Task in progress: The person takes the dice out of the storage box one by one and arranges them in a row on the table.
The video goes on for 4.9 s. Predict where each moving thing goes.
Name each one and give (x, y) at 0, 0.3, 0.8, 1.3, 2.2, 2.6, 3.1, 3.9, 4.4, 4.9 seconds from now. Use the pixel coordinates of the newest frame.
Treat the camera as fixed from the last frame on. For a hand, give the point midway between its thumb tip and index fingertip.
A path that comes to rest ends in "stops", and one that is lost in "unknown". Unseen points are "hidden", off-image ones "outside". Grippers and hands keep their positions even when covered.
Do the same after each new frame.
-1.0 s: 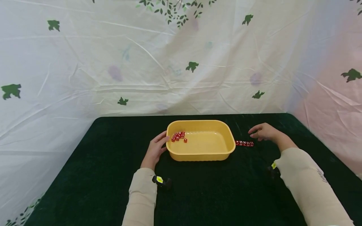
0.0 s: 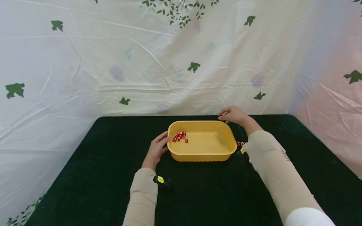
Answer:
red die: (184, 136) (184, 136) (184, 136) (184, 136) (184, 136) (184, 136) (184, 135) (184, 135) (191, 130) (203, 122)
right hand: (219, 117) (208, 119) (195, 125) (186, 131) (182, 136) (183, 136) (184, 139) (185, 137) (192, 130) (202, 123)

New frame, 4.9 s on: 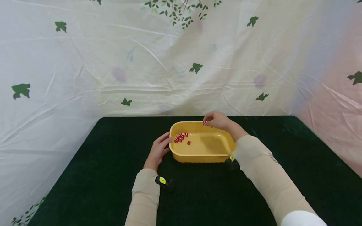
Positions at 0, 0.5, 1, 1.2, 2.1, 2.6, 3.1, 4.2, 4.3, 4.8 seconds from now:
red die: (205, 123) (221, 121) (239, 122) (248, 126) (260, 140) (260, 146) stops
right hand: (204, 124) (222, 122) (240, 122) (248, 125) (260, 139) (259, 144) (259, 145) (251, 125) (249, 123) (233, 116)

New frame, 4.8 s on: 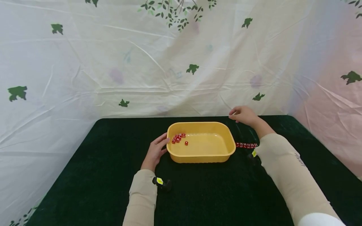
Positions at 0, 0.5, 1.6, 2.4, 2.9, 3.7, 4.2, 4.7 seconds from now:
red die: (178, 141) (178, 141) (178, 141) (178, 139) (178, 139) (178, 139) (179, 137) (188, 129)
right hand: (229, 116) (210, 116) (181, 132) (177, 139) (177, 139) (177, 142) (178, 137) (188, 129)

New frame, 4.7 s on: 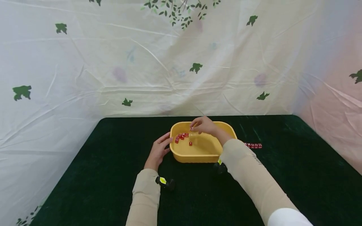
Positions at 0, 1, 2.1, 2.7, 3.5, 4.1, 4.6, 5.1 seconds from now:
red die: (192, 129) (224, 115) (261, 128) (265, 140) (264, 145) stops
right hand: (191, 129) (224, 116) (261, 127) (265, 140) (263, 144) (265, 141) (262, 130) (248, 118)

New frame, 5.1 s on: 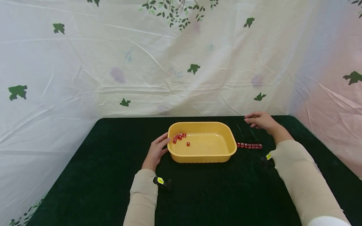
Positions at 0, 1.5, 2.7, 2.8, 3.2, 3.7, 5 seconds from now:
right hand: (245, 118) (196, 123) (185, 132) (185, 132) (184, 134) (185, 136) (186, 137)

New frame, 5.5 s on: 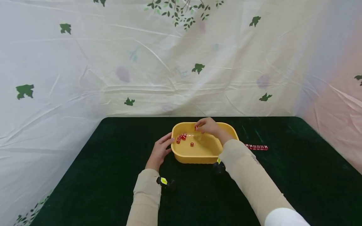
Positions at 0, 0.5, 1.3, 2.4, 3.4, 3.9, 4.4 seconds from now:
red die: (196, 128) (208, 123) (243, 120) (269, 141) (269, 147) stops
right hand: (196, 129) (208, 123) (243, 120) (270, 141) (268, 145) (271, 141) (267, 129)

